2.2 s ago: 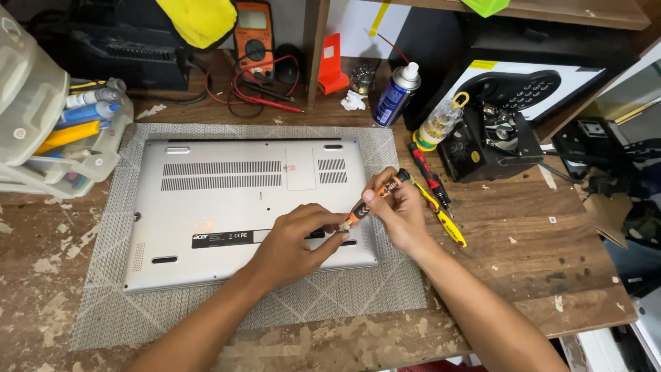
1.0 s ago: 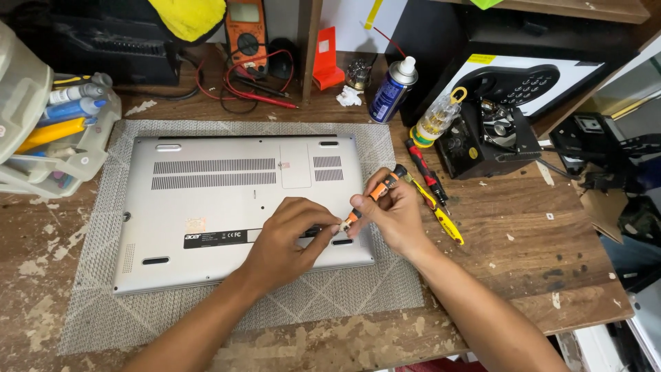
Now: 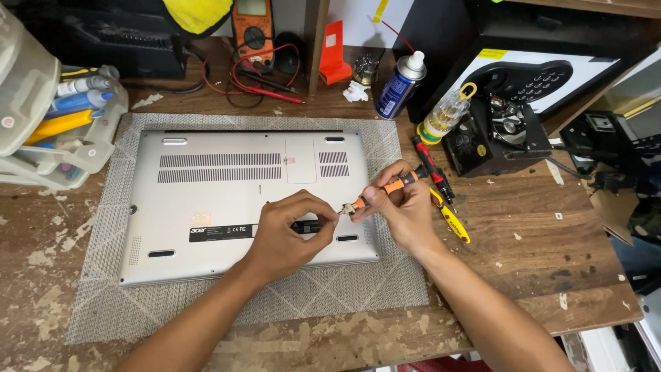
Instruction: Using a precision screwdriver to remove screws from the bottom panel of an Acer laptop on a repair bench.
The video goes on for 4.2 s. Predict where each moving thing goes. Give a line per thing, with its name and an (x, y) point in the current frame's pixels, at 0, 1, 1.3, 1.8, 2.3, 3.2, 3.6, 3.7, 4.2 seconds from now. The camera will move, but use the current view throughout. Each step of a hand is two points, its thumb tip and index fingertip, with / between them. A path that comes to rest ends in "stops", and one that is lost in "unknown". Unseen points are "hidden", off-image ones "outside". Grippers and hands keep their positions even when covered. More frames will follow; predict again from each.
orange and black precision screwdriver: (386, 189) (390, 191) (388, 190) (387, 185) (380, 185) (337, 237) (320, 250) stops
left hand: (334, 221)/(338, 219) (335, 223)/(338, 217) (335, 225)/(341, 216) (334, 218)/(341, 209) (331, 215)/(336, 204) (295, 265)/(318, 215) (298, 268)/(324, 210) stops
right hand: (370, 192)/(379, 188) (369, 193)/(381, 189) (369, 193)/(380, 189) (369, 193)/(378, 174) (365, 195)/(388, 151) (327, 253)/(353, 213) (312, 265)/(333, 239) stops

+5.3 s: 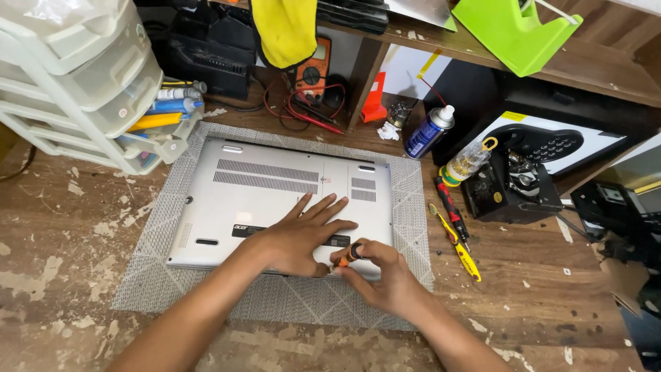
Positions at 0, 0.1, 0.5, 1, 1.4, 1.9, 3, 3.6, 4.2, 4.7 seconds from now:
orange and black precision screwdriver: (347, 257) (349, 256) (344, 258) (344, 262) (351, 257) (345, 259) (343, 264) (352, 247) (318, 201) (329, 206)
left hand: (332, 276)/(356, 227) (332, 276)/(356, 227) (325, 277)/(357, 225) (321, 277)/(356, 231) (324, 276)/(354, 246) (326, 274)/(353, 249) (317, 274)/(351, 249) (322, 254)/(352, 238) (276, 219)/(292, 215) (287, 243)/(290, 228)
right hand: (338, 274)/(356, 246) (332, 277)/(354, 247) (327, 283)/(340, 258) (339, 274)/(357, 252) (342, 272)/(365, 253) (336, 277)/(348, 262) (341, 278)/(357, 262) (347, 261)/(375, 230) (303, 208)/(344, 176) (310, 215)/(355, 183)

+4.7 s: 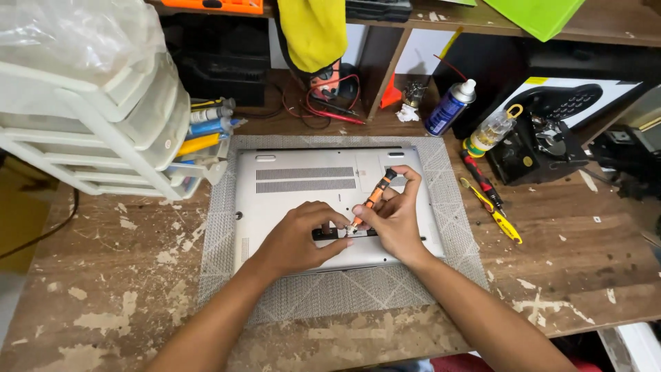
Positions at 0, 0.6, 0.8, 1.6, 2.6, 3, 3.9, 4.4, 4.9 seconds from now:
orange and black precision screwdriver: (373, 197) (368, 194) (369, 195) (372, 198) (380, 190) (378, 194) (320, 245) (312, 256) (319, 249)
left hand: (346, 240)/(348, 226) (342, 231)/(344, 222) (341, 228)/(345, 222) (335, 219)/(338, 219) (336, 224)/(335, 217) (337, 228)/(336, 219) (297, 271)/(318, 219) stops
right hand: (357, 210)/(394, 171) (356, 211)/(390, 170) (357, 211)/(394, 173) (359, 214)/(400, 178) (369, 203)/(414, 170) (365, 209)/(411, 173) (319, 257)/(329, 221) (312, 270)/(315, 244) (328, 264)/(330, 240)

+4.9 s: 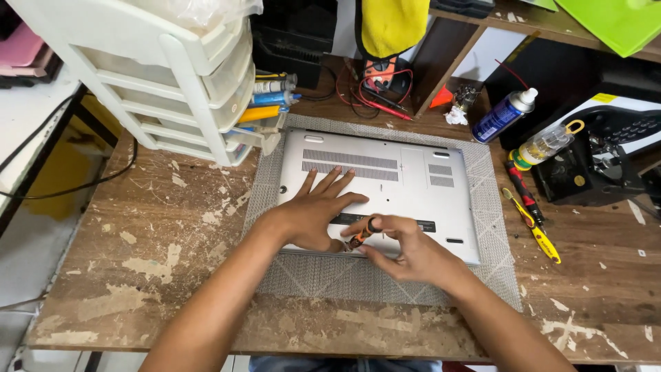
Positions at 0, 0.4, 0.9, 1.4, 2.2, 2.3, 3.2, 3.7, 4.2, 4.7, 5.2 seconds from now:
orange and black precision screwdriver: (362, 235) (363, 236) (364, 234) (368, 236) (369, 245) (369, 240) (370, 243) (364, 245) (372, 249) (365, 248) (367, 243)
left hand: (342, 253)/(365, 204) (341, 252)/(366, 203) (342, 251)/(368, 201) (340, 251)/(366, 204) (334, 254)/(373, 229) (333, 253)/(371, 227) (358, 238)/(384, 219) (364, 237)/(387, 217) (352, 194)/(385, 210) (346, 188)/(386, 212) (349, 180)/(384, 214)
right hand: (367, 251)/(377, 226) (355, 253)/(368, 230) (350, 251)/(367, 231) (348, 254)/(363, 236) (353, 252)/(368, 231) (349, 249)/(369, 228) (341, 248)/(370, 221) (341, 253)/(361, 226) (345, 255)/(366, 228) stops

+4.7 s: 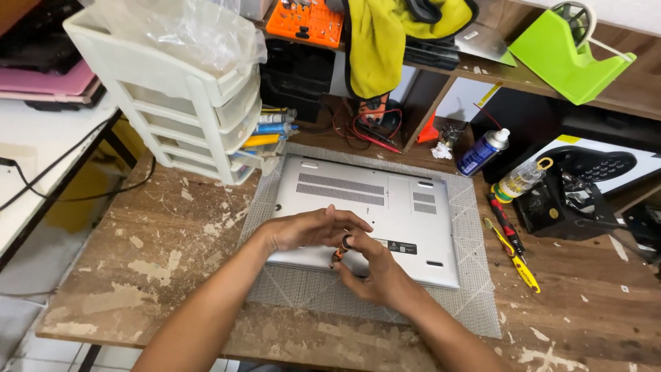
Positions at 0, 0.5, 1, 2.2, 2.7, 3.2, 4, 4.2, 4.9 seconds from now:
orange and black precision screwdriver: (341, 250) (346, 248) (348, 246) (397, 211) stops
left hand: (332, 202)/(371, 229) (336, 196)/(370, 231) (334, 192)/(371, 230) (288, 176)/(374, 168) (293, 180)/(377, 171) (308, 194)/(388, 191) (319, 204)/(393, 198) (339, 227)/(395, 208) (340, 221)/(396, 204)
right hand: (329, 264)/(347, 239) (333, 264)/(352, 239) (337, 261)/(353, 238) (388, 222)/(384, 220) (390, 225)/(394, 223) (359, 243)/(367, 245) (361, 241)/(367, 237) stops

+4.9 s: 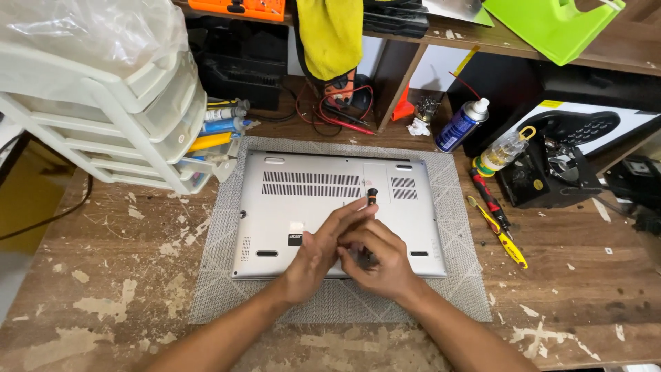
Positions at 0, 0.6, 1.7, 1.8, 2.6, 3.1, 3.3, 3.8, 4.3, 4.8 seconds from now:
orange and black precision screwdriver: (371, 214) (371, 214) (371, 214) (375, 222) (377, 216) (381, 208) (382, 205) (384, 205) stops
left hand: (300, 235)/(365, 202) (306, 247)/(365, 203) (326, 229)/(351, 198) (321, 230)/(349, 198) (320, 232)/(350, 228) (356, 249)/(360, 236) (352, 238)/(357, 235) (348, 231)/(351, 231) (347, 232)/(350, 232) (350, 234)/(355, 227)
right hand: (335, 248)/(338, 242) (328, 250)/(335, 246) (361, 229)/(362, 221) (366, 226)/(372, 210) (371, 226)/(375, 183) (368, 215)/(396, 180) (365, 215)/(398, 184) (361, 216)/(398, 186) (362, 217)/(399, 187) (368, 212)/(405, 184)

